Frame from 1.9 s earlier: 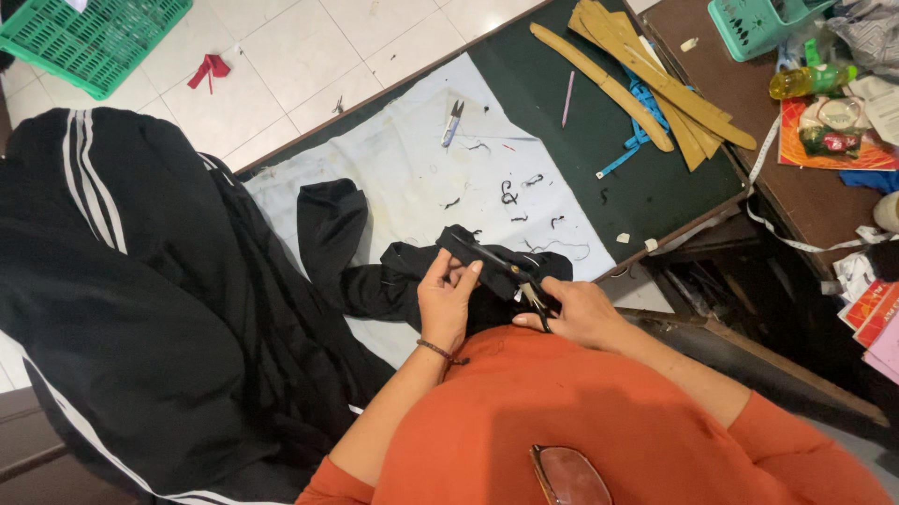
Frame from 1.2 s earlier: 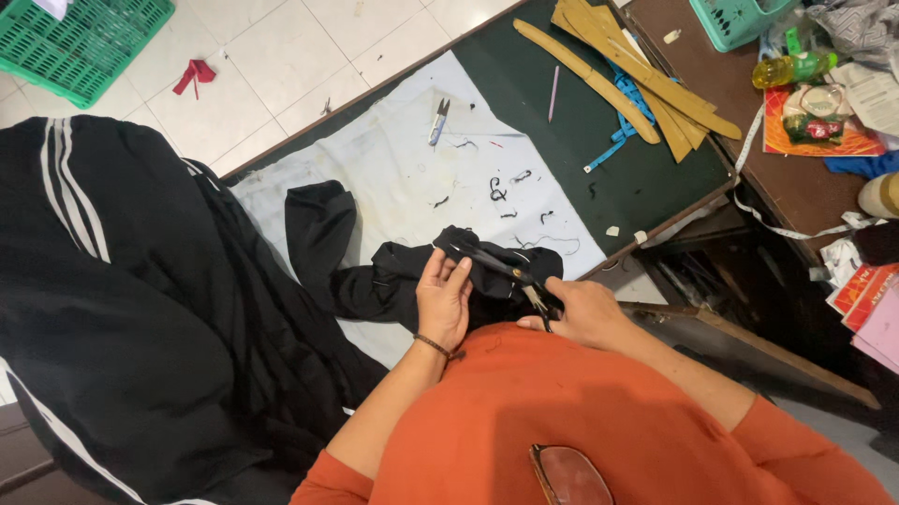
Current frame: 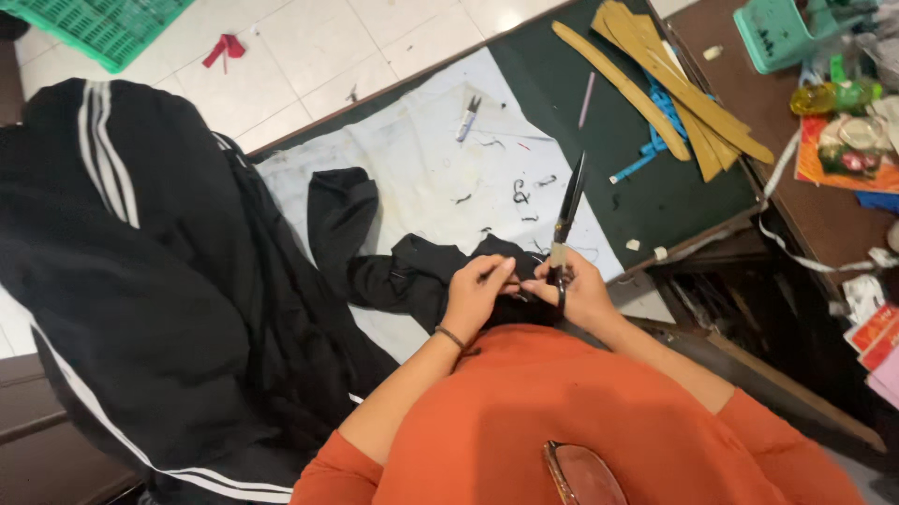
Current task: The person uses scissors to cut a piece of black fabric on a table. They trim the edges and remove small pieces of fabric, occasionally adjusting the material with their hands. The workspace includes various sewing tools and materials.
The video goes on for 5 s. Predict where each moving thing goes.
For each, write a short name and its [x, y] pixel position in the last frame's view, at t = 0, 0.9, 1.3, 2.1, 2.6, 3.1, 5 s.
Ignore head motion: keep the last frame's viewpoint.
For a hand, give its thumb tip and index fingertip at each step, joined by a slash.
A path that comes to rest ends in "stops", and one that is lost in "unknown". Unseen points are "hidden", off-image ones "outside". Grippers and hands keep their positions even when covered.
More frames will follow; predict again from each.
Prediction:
large black tailor's scissors: [562, 231] [589, 237] [553, 219] [543, 194] outside [574, 205] hidden
black garment with small white logo: [424, 274] [450, 242] [448, 238] [465, 266] [480, 272] [480, 274] [473, 275]
left hand: [514, 262]/[514, 260] [335, 192]/[319, 185] [391, 184]/[397, 176] [461, 314]/[450, 311] [463, 295]/[445, 315] [424, 254]/[421, 262] [418, 274]/[433, 284]
right hand: [528, 287]/[543, 268] [570, 271]/[598, 281] [539, 259]/[564, 264] [518, 238]/[534, 233] outside [541, 261]/[551, 264] unknown

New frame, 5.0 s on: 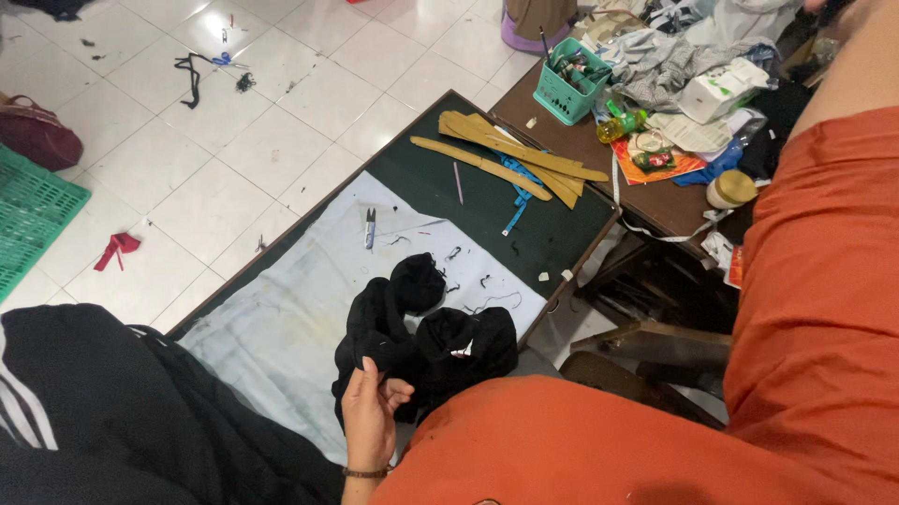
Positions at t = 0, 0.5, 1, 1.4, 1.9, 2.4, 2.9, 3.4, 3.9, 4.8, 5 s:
large black tailor's scissors: hidden hidden hidden [565, 139] [385, 255] [434, 306] [431, 320] [439, 328] [443, 330] [431, 335] [427, 335]
black garment with small white logo: [419, 341] [415, 343] [416, 343] [401, 337] [386, 350] [376, 354] [394, 350] [399, 350] [402, 350] [394, 344] [393, 344]
left hand: [370, 360]/[387, 364] [389, 364]/[360, 341] [388, 362]/[384, 351] [324, 345]/[327, 330] [315, 367]/[308, 350] [338, 354]/[292, 350] [370, 349]/[312, 344] [382, 350]/[326, 346] [386, 351]/[330, 348] [400, 357]/[345, 345] [403, 357]/[348, 346]

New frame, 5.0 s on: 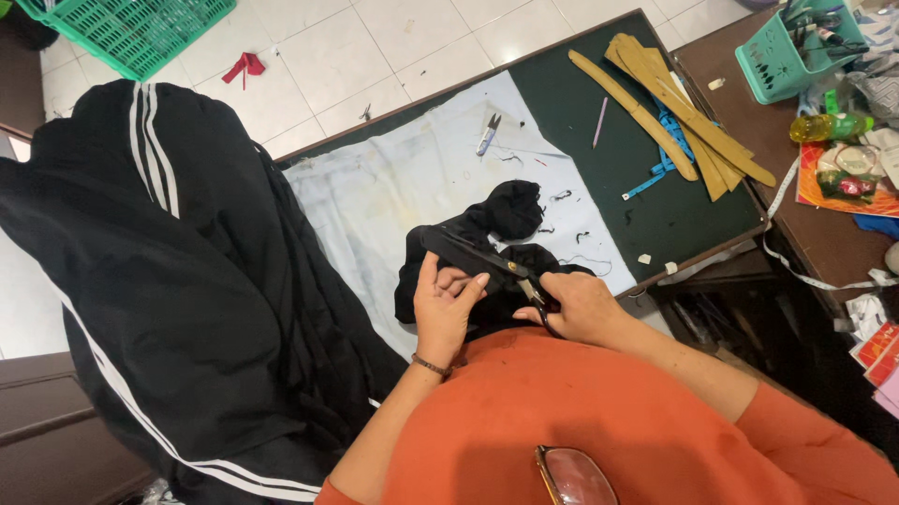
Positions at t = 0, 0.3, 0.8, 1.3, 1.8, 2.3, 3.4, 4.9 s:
large black tailor's scissors: [513, 268] [509, 265] [552, 210] [510, 200] [548, 146] [484, 171] [542, 254] [504, 183]
black garment with small white logo: [478, 262] [476, 261] [478, 258] [476, 266] [481, 270] [493, 281] [486, 266] [479, 272]
left hand: [483, 279]/[435, 245] [486, 282]/[438, 247] [476, 286]/[432, 242] [424, 272]/[410, 247] [453, 322]/[449, 300] [452, 232]/[459, 233] [441, 244]/[433, 221] [500, 326]/[487, 324]
right hand: [519, 317]/[553, 301] [515, 315]/[549, 299] [500, 273]/[516, 255] [484, 259]/[505, 247] [499, 201]/[517, 189] [474, 228]/[486, 212] [546, 302]/[584, 274] [493, 230]/[504, 217]

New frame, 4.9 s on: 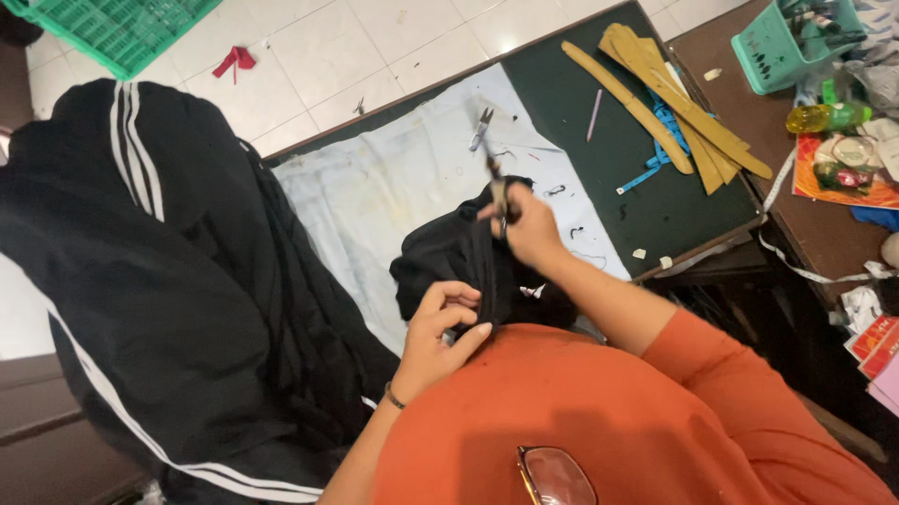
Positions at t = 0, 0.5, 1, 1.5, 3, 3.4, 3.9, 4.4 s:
large black tailor's scissors: [496, 180] [437, 169] [520, 252] [535, 260] [545, 268] [544, 266] [546, 266] [551, 273]
black garment with small white logo: [471, 271] [475, 277] [470, 260] [474, 258] [481, 251] stops
left hand: [491, 325]/[479, 324] [438, 260]/[444, 254] [444, 242]/[401, 219] [459, 246]/[453, 234] [503, 254]/[485, 229] [502, 252]/[480, 223] [504, 249]/[481, 221] [520, 262]/[498, 231]
right hand: [485, 228]/[496, 214] [435, 216]/[465, 202] [529, 304]/[570, 282] [545, 308]/[583, 292] [544, 319]/[582, 308] [541, 320]/[581, 308] [544, 315]/[582, 309] [551, 322]/[585, 316]

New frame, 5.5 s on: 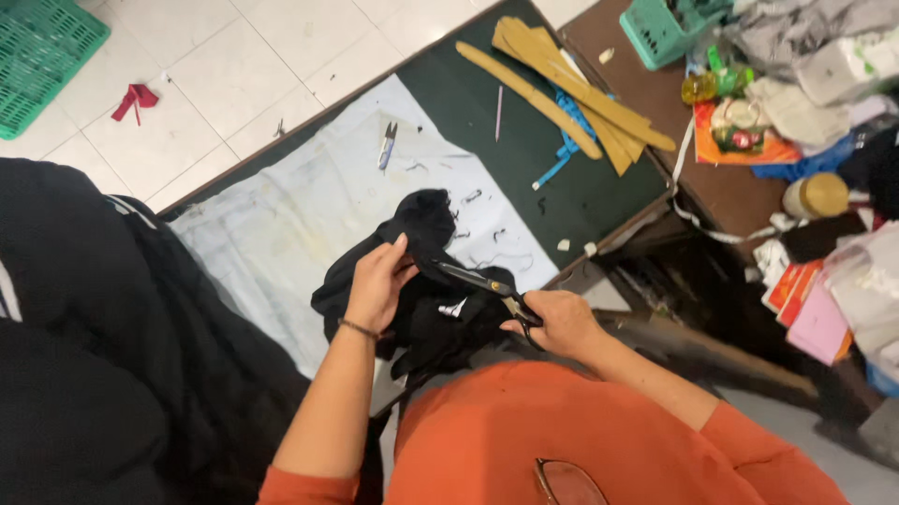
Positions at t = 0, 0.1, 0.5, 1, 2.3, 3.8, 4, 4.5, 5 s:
large black tailor's scissors: [496, 288] [500, 272] [496, 249] [491, 239] [475, 224] [472, 219] [472, 218] [423, 208] [402, 190]
black garment with small white logo: [417, 292] [420, 285] [416, 288] [410, 285] [423, 293] [423, 296] [422, 297] [433, 314] [428, 312]
left hand: [405, 238]/[404, 260] [400, 232]/[400, 254] [425, 237]/[399, 223] [409, 218]/[406, 220] [425, 221]/[401, 208] [442, 226]/[412, 210] [441, 226]/[409, 208] [429, 289]/[425, 280] [400, 266]/[394, 290]
right hand: [507, 326]/[537, 318] [511, 313]/[541, 301] [509, 284]/[535, 273] [495, 277]/[522, 262] [481, 258]/[506, 246] [479, 255]/[503, 240] [479, 248]/[503, 238] [423, 252]/[426, 237] [396, 222]/[401, 214]

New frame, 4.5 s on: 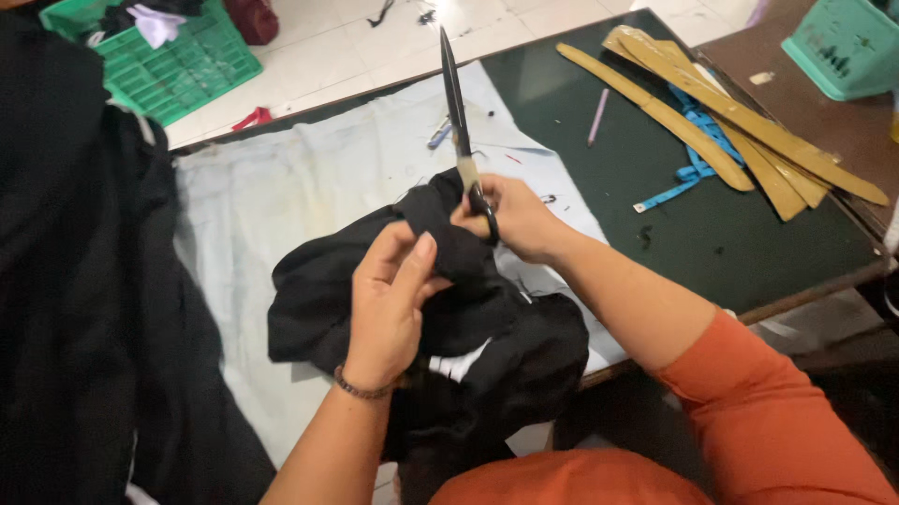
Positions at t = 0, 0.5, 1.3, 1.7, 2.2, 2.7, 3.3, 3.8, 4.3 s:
large black tailor's scissors: [465, 154] [435, 83] [451, 151] [449, 189] [447, 198] [443, 199] stops
black garment with small white logo: [435, 316] [427, 307] stops
left hand: [433, 243]/[432, 233] [400, 204]/[381, 244] [335, 205]/[307, 196] [358, 204]/[297, 184] [346, 205]/[284, 193] [353, 207]/[287, 194] [355, 207]/[301, 193] [354, 208]/[334, 198] [365, 210]/[343, 196]
right hand: [450, 224]/[460, 207] [415, 144]/[425, 127] [435, 224]/[455, 201] [468, 238]/[499, 206] [467, 234]/[497, 212] [469, 239]/[494, 218] [468, 237]/[496, 221] [466, 240]/[495, 224] [476, 236]/[491, 228]

